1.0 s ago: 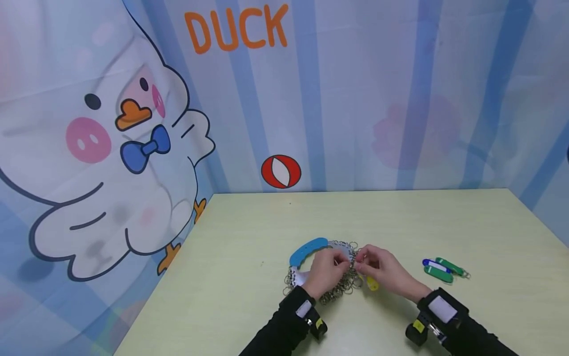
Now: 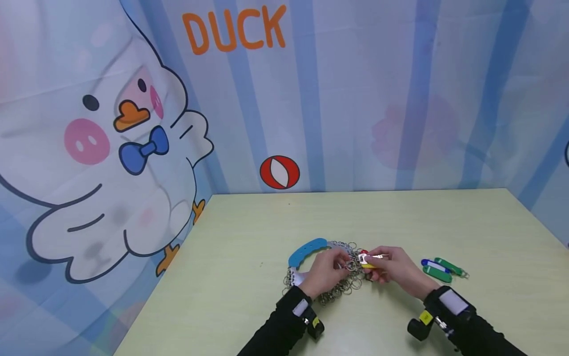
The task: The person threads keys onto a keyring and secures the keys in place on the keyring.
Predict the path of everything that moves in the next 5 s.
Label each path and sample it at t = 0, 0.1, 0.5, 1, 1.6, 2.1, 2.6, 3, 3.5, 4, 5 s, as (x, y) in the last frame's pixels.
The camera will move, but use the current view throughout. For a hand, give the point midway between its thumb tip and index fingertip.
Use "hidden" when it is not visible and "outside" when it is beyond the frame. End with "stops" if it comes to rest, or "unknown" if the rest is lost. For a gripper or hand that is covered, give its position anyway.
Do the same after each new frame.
key with yellow tag: (369, 263) (369, 263) (370, 264) (370, 265) (370, 265) (370, 266) (371, 265) (375, 266) (381, 275) (381, 280) (381, 280)
left hand: (344, 259) (344, 259) (344, 259) (344, 259) (344, 259) (344, 259) (344, 259) (343, 264) (343, 276) (342, 278) (343, 270)
right hand: (359, 252) (359, 252) (359, 252) (359, 252) (359, 252) (359, 252) (359, 252) (363, 253) (377, 256) (422, 251) (422, 257)

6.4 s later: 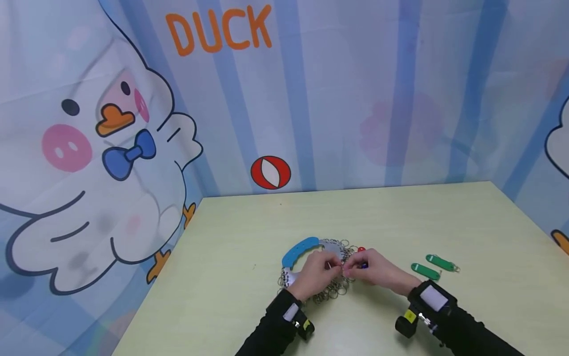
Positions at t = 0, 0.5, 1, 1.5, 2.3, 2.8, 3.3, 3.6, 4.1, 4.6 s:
key with blue tag: (361, 266) (358, 267) (356, 265) (357, 263) (361, 260) (360, 260) (349, 270) (339, 258) (352, 271) (354, 270)
right hand: (338, 265) (336, 265) (337, 262) (336, 259) (346, 253) (342, 253) (339, 249) (337, 251) stops

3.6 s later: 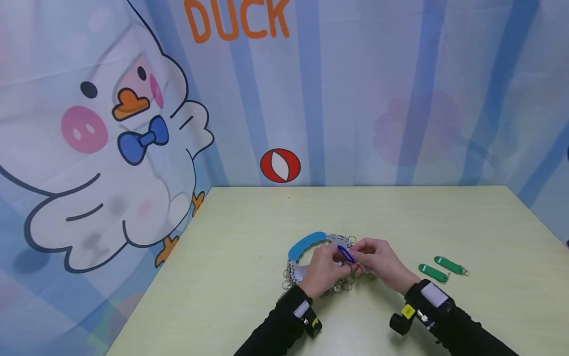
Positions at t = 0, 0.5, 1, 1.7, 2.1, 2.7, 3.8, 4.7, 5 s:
key with blue tag: (347, 255) (359, 269) (361, 268) (363, 273) (364, 270) (362, 263) hidden hidden hidden
left hand: (348, 256) (345, 256) (344, 255) (342, 252) (341, 252) (336, 253) stops

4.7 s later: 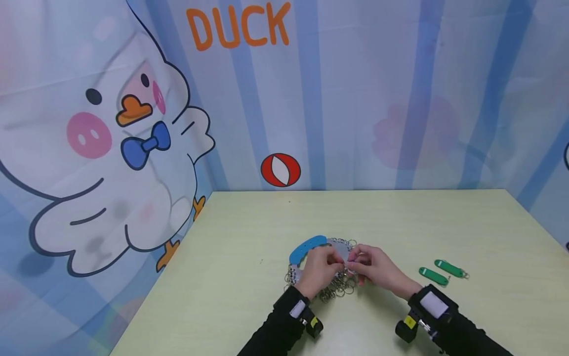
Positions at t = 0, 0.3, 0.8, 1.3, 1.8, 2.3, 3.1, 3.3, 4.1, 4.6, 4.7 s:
key with blue tag: hidden hidden (362, 282) (359, 285) (357, 283) (361, 262) (370, 259) stops
right hand: (343, 257) (343, 260) (342, 265) (339, 266) (339, 265) (345, 255) (357, 248) stops

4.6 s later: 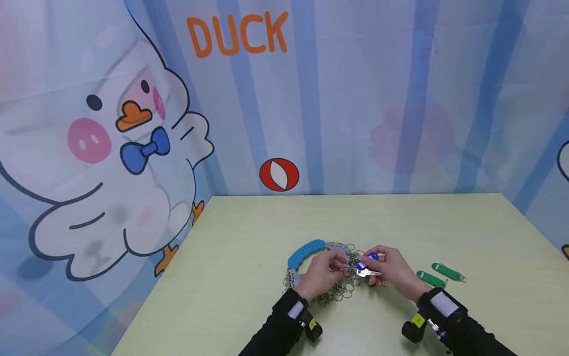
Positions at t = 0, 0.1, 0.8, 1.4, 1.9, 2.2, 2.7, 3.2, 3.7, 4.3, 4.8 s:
key with blue tag: (368, 261) (368, 261) (369, 262) (371, 263) (371, 278) (370, 278) (370, 278) (370, 278) (370, 278) (370, 278) hidden
key with green tag: (448, 272) (448, 272) (448, 272) (448, 272) (448, 272) (447, 272) (446, 272) (430, 261) (412, 261) (385, 268) (364, 274)
left hand: (340, 262) (340, 262) (340, 262) (341, 267) (342, 280) (341, 281) (341, 279) (343, 283) (345, 285) (343, 277) (340, 269)
right hand: (356, 252) (357, 252) (357, 251) (359, 254) (372, 258) (401, 254) (448, 264) (426, 256) (398, 240) (363, 266) (340, 273)

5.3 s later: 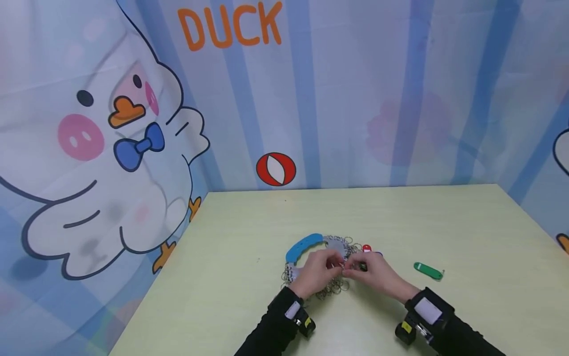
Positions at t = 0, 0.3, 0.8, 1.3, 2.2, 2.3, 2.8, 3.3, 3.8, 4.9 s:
right hand: (338, 266) (337, 266) (338, 261) (339, 259) (347, 250) (347, 248) (340, 252) (340, 249) (339, 253) (337, 253)

